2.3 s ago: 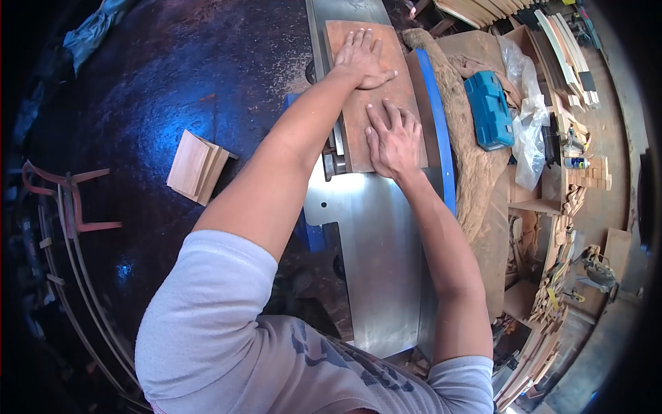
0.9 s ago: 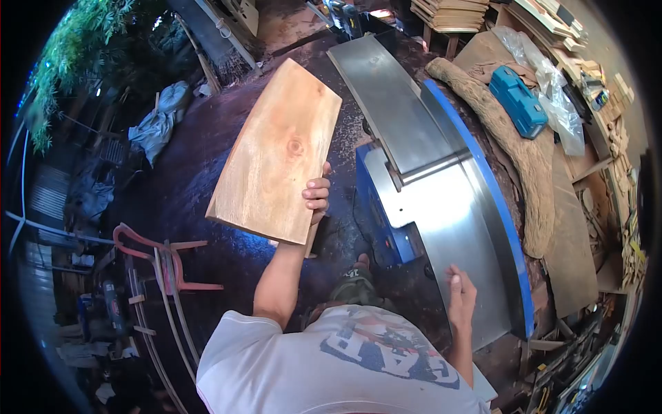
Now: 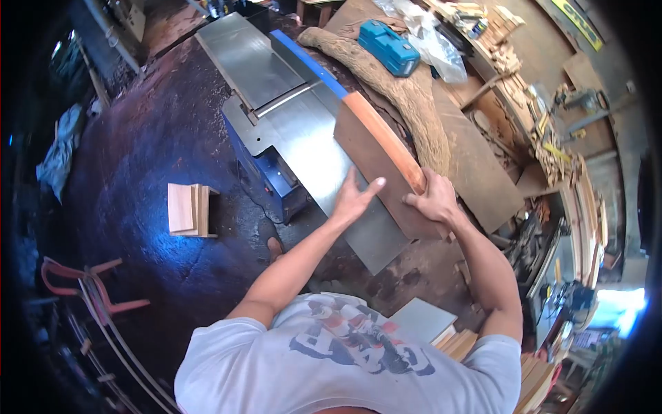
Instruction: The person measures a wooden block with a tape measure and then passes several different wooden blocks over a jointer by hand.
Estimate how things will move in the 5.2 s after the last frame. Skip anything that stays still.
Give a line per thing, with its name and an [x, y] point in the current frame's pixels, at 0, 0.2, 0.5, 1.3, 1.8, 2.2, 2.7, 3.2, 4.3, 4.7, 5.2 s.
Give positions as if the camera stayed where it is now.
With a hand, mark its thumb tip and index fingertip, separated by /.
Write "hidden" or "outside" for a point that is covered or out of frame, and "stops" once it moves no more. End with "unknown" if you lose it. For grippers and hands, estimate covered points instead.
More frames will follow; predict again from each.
brown wooden block with one planed face: [388, 166] [380, 155] [363, 136] [328, 97] [309, 76] [292, 61] [279, 44] [267, 39] [371, 148] [379, 155] [356, 129]
left hand: [383, 180]/[349, 167] [408, 163]/[368, 150] [389, 141]/[348, 135] [349, 95]/[316, 97] [323, 68]/[294, 76] [301, 49]/[285, 57] [282, 32]/[267, 43] [272, 24]/[266, 34] [332, 178]/[337, 171] [399, 155]/[368, 150] [378, 133]/[341, 130]
right hand: [407, 197]/[422, 177] [402, 188]/[417, 169] [387, 166]/[400, 139] [362, 136]/[362, 94] [337, 106]/[338, 70] [314, 80]/[315, 50] [292, 59]/[294, 33] [280, 47]/[284, 25] [418, 188]/[413, 159] [413, 200]/[417, 167] [389, 170]/[388, 133]

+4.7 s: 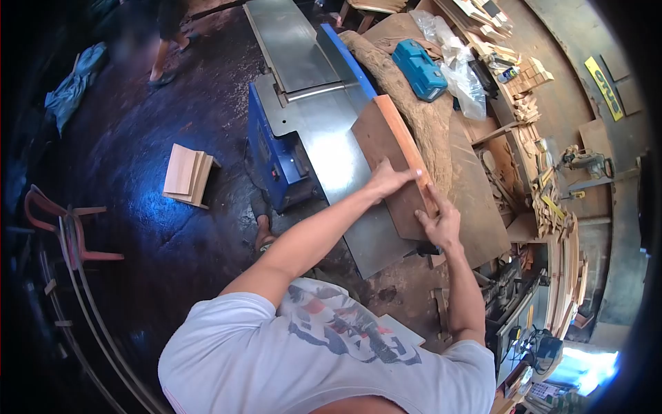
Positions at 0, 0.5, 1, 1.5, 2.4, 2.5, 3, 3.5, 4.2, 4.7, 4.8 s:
brown wooden block with one planed face: [398, 166] [383, 136] [367, 111] [363, 96] [342, 64] [341, 60] [335, 54] [330, 47] [323, 37] [313, 26] [314, 24]
left hand: [416, 171]/[386, 159] [403, 146]/[366, 134] [388, 117]/[353, 109] [379, 102]/[349, 98] [353, 57]/[328, 57] [351, 55]/[326, 55] [344, 46]/[326, 48] [337, 39]/[317, 39] [330, 27]/[312, 30] [322, 18]/[306, 21] [317, 17]/[302, 17]
right hand: [420, 214]/[430, 186] [404, 182]/[412, 148] [394, 156]/[394, 116] [386, 138]/[387, 103] [359, 89]/[359, 61] [357, 86]/[357, 58] [352, 75]/[352, 49] [343, 65]/[343, 40] [333, 49]/[335, 29] [325, 40]/[333, 19] [325, 39]/[332, 20]

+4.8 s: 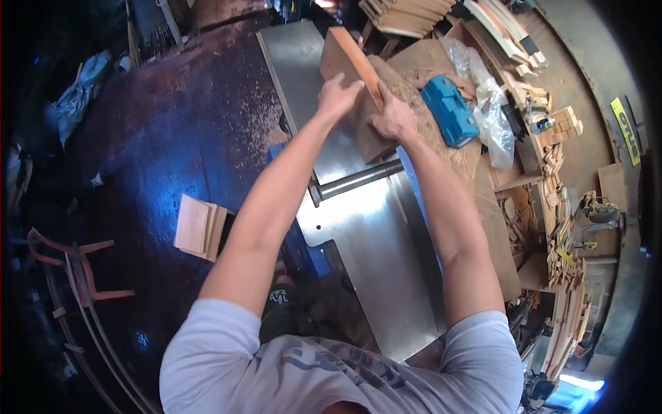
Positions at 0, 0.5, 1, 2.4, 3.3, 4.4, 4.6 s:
brown wooden block with one planed face: [357, 91] [377, 260] [422, 334] [423, 240] [409, 213] [389, 159] [384, 147]
left hand: [362, 83]/[339, 74] [344, 327]/[372, 299] [369, 371]/[383, 345] [449, 257]/[412, 216] [437, 218]/[398, 179] [411, 154]/[369, 119] [406, 144]/[364, 111]
right hand: [372, 118]/[381, 86] [441, 286]/[412, 273] [460, 355]/[454, 320] [439, 287]/[449, 262] [430, 253]/[438, 226] [409, 190]/[412, 162] [405, 180]/[407, 154]

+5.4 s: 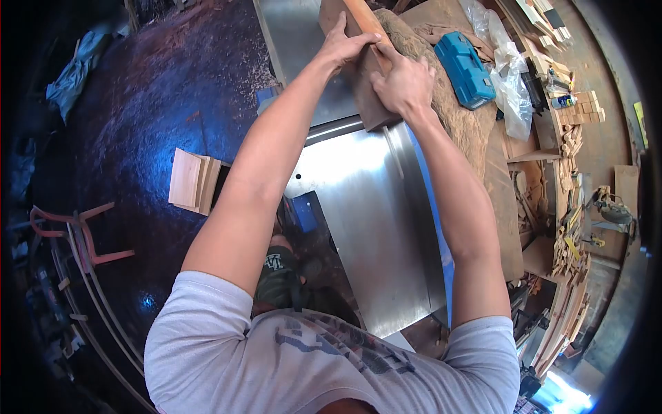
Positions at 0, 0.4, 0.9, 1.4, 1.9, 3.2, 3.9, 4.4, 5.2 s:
brown wooden block with one planed face: [360, 52] [353, 33] [361, 29] [359, 21] [195, 84] [211, 211] [208, 187] [209, 187] [209, 175]
pale planed wooden block: [185, 178] [185, 178] [185, 178] [184, 175] [174, 185] [153, 184] [146, 188] [158, 183] [169, 183]
left hand: [380, 40]/[335, 16] [373, 20]/[341, 4] [204, 244]/[203, 245] [181, 186]/[169, 183] [172, 203]/[173, 203] [156, 201]/[155, 202] [151, 210]/[147, 208] [159, 198]/[159, 193] [176, 196]/[171, 190]
right hand: [376, 76]/[381, 47] [366, 52]/[373, 25] [375, 46]/[390, 14] [372, 41]/[390, 5] [167, 100]/[194, 70] [207, 222]/[219, 224] [202, 208]/[214, 202] [217, 223]/[230, 221] [209, 173]/[219, 175]

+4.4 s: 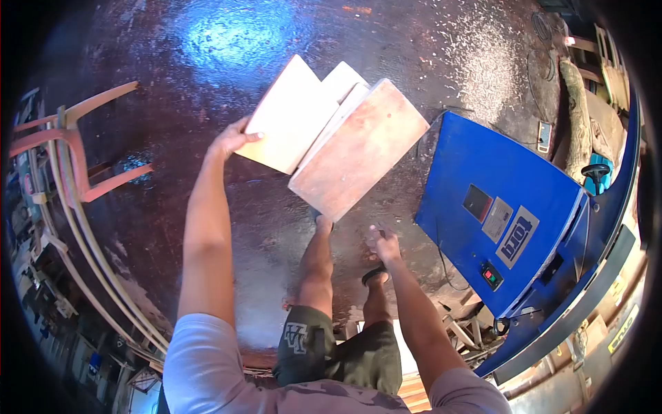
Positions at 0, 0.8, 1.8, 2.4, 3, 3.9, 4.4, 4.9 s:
brown wooden block with one planed face: [360, 150] [380, 140] [368, 133] [397, 169] stops
pale planed wooden block: [288, 116] [309, 123] [309, 140] [320, 156] stops
left hand: [264, 135]/[259, 116] [298, 142]/[283, 118] [296, 135]/[285, 132] [263, 260]/[229, 233] [401, 331]/[390, 309] outside/[407, 406] outside outside
right hand: [369, 228]/[378, 222] [400, 151]/[396, 150] [385, 142]/[393, 140] [399, 315]/[404, 302] outside outside outside outside

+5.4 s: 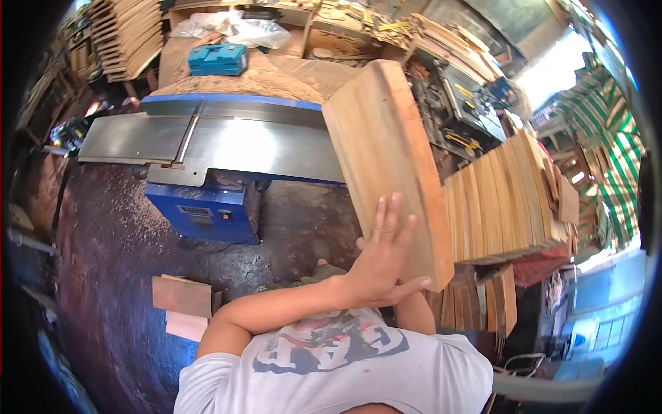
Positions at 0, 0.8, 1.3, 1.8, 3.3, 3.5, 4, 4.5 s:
orange wooden block: [391, 171] [332, 140] [307, 100] [304, 99] [287, 137] [276, 136] [239, 134] [227, 133]
left hand: [423, 278]/[409, 210] [301, 151]/[306, 153] [267, 127]/[289, 127] [266, 130]/[296, 139] [299, 137]/[275, 133] [280, 129]/[255, 128] [242, 117]/[217, 122] [232, 117]/[208, 121]
right hand: [412, 240]/[378, 229] [394, 108]/[359, 119] [368, 77]/[337, 75] [355, 69]/[328, 70] [324, 151]/[315, 141] [309, 151]/[296, 141] [271, 136]/[257, 132] [259, 135]/[247, 131]

